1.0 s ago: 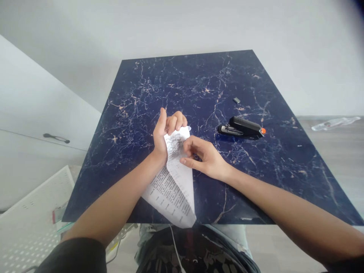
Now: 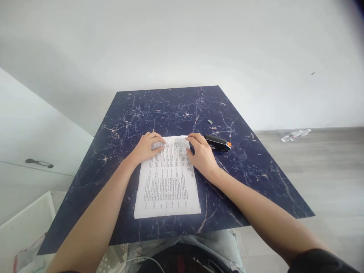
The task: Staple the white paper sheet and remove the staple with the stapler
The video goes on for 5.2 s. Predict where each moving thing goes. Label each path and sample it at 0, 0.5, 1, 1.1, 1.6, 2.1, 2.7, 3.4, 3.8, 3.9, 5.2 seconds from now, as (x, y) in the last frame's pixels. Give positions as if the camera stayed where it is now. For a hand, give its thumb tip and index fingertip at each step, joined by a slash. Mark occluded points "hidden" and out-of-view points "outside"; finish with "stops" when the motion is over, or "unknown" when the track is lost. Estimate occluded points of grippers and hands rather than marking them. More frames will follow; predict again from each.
white printed paper sheets: (168, 177) (169, 177) (169, 177) (169, 177) (169, 177) (169, 178) (217, 169) (221, 170) (205, 171) (186, 171) (174, 168)
black stapler with orange button: (217, 143) (217, 143) (217, 143) (217, 143) (211, 143) (174, 163) (221, 161) (230, 165) (212, 163) (192, 165) (179, 163)
left hand: (164, 147)/(166, 145) (164, 147)/(165, 145) (164, 147)/(166, 145) (164, 148)/(166, 145) (164, 148)/(165, 145) (163, 144)/(165, 141) (140, 127)/(140, 126) (126, 123)/(131, 126) (111, 122)/(119, 129) (71, 126)/(87, 139) (80, 127)/(95, 146)
right hand: (190, 148)/(183, 140) (185, 152)/(179, 153) (182, 155)/(182, 161) (184, 153)/(184, 159) (205, 148)/(207, 141) (174, 168)/(176, 166) (218, 168)/(211, 156) (206, 142)/(204, 124) (188, 142)/(189, 125) (169, 143)/(171, 126) (164, 153)/(152, 146)

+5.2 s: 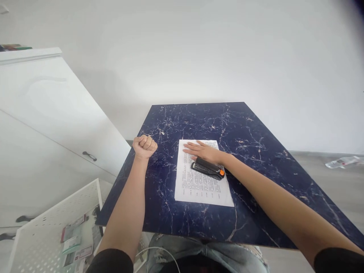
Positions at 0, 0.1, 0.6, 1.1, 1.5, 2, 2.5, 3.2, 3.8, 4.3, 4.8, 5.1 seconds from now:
black stapler with orange button: (208, 169) (211, 169) (212, 168) (207, 165) (209, 165) (218, 156) (215, 159) (213, 159) (217, 152) (218, 149) (209, 163) (208, 164)
small strip of staples: hidden hidden hidden hidden hidden hidden hidden hidden hidden hidden (195, 140) (201, 148)
left hand: (136, 129)/(141, 145) (142, 130)/(144, 145) (177, 134)/(167, 145) (198, 149)/(198, 143) (197, 149)/(198, 140) (197, 149)/(198, 141) (196, 144)/(202, 140) (190, 136)/(199, 138) (194, 138)/(199, 137) (199, 144)/(201, 143) (196, 142)/(195, 136) (205, 151)/(199, 145)
right hand: (193, 158)/(183, 151) (196, 158)/(186, 151) (214, 140)/(208, 145) (206, 167)/(203, 161) (210, 167)/(205, 159) (219, 158)/(213, 148) (236, 140)/(221, 143) (226, 145)/(218, 147) (221, 156)/(214, 148) (227, 154)/(214, 148) (212, 169)/(209, 162) (212, 156)/(212, 148)

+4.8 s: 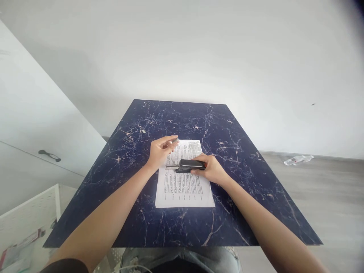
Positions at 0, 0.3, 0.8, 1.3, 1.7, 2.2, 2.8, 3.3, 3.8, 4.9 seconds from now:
small strip of staples: (142, 132) (142, 132) (142, 132) (143, 131) (150, 133) (159, 136) (165, 148) (170, 156) (171, 166) hidden
small strip of staples: (176, 142) (182, 150) (181, 149) (215, 134) stops
left hand: (177, 143)/(177, 137) (186, 154)/(180, 146) (184, 153)/(183, 150) (149, 138)/(147, 132) (147, 139)/(149, 136) (157, 137)/(161, 136) (164, 147)/(167, 148) (171, 159)/(174, 153) (172, 169)/(179, 168) (177, 161)/(182, 161)
right hand: (192, 171)/(190, 164) (193, 158)/(193, 150) (183, 151)/(183, 149) (217, 135)/(214, 137) (220, 137)/(214, 131) (209, 150)/(201, 150) (207, 153)/(200, 154) (206, 154)/(200, 155) (206, 155)/(199, 156) (193, 171)/(191, 166)

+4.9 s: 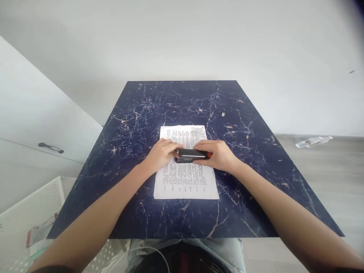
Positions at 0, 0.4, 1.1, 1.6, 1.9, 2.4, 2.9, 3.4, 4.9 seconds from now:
white printed paper sheets: (185, 162) (188, 163) (180, 153) (180, 155) (181, 153) (179, 150) (179, 150) (179, 151) (187, 161)
black stapler with orange button: (192, 155) (198, 150) (221, 140) (216, 145) (214, 145) (213, 146) (211, 146) (207, 148) (187, 152)
left hand: (178, 150)/(183, 150) (166, 139)/(162, 133) (162, 133)/(158, 122) (162, 136)/(170, 133) (162, 135)/(170, 132) (159, 134)/(166, 131) (159, 134)/(167, 131) (159, 134)/(167, 131) (167, 139)/(175, 138)
right hand: (196, 160)/(194, 155) (198, 152)/(194, 143) (220, 144)/(214, 136) (215, 134)/(213, 142) (214, 132)/(216, 145) (215, 133)/(214, 146) (213, 134)/(212, 146) (210, 138)/(212, 147) (187, 154)/(180, 140)

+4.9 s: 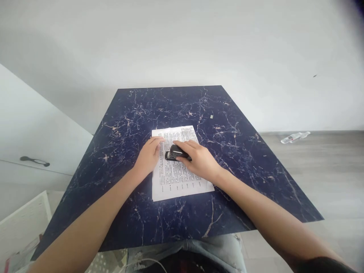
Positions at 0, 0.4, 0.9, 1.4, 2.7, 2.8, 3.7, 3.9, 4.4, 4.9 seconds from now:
white printed paper sheets: (179, 163) (179, 162) (179, 162) (179, 162) (179, 162) (179, 162) (182, 167) (205, 159) (213, 159) (169, 164)
black stapler with orange button: (179, 154) (181, 156) (181, 156) (181, 156) (180, 156) (181, 156) (181, 159) (205, 151) (217, 151) (169, 155)
left hand: (159, 143)/(167, 141) (155, 137)/(164, 139) (154, 137)/(164, 139) (155, 137)/(165, 140) (154, 137)/(165, 140) (153, 137)/(166, 138) (155, 137)/(162, 137) (137, 130)/(145, 135) (99, 121)/(109, 129) (73, 131)/(80, 136)
right hand: (179, 157)/(171, 143) (192, 151)/(183, 145) (193, 154)/(187, 151) (193, 154)/(187, 152) (192, 155)/(184, 151) (188, 161)/(181, 153) (185, 164)/(186, 161) (207, 159)/(206, 156) (201, 130)/(203, 117) (144, 136)/(149, 120)

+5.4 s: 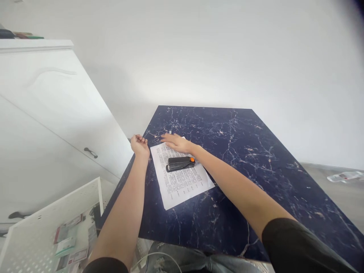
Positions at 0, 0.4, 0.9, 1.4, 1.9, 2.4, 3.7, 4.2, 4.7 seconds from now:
white printed paper sheets: (180, 171) (190, 171) (216, 176) (219, 177) stops
black stapler with orange button: (180, 164) (191, 163) (215, 170) (214, 170) (214, 170) (214, 165) (220, 165) (217, 167) (217, 167)
small strip of staples: hidden hidden hidden hidden hidden hidden (218, 164) (244, 148) (240, 139)
left hand: (136, 134)/(138, 138) (138, 133)/(140, 137) (163, 135)/(165, 140) (193, 147)/(200, 150) (194, 147)/(202, 150) (195, 147)/(199, 148) (219, 168)/(212, 167) (178, 140)/(177, 144) (175, 135)/(174, 131)
right hand: (165, 147)/(160, 140) (182, 157)/(173, 149) (206, 160)/(198, 151) (229, 151)/(222, 158) (229, 152)/(223, 162) (221, 169)/(212, 162) (220, 166)/(218, 163) (248, 149)/(240, 151) (251, 150)/(242, 142)

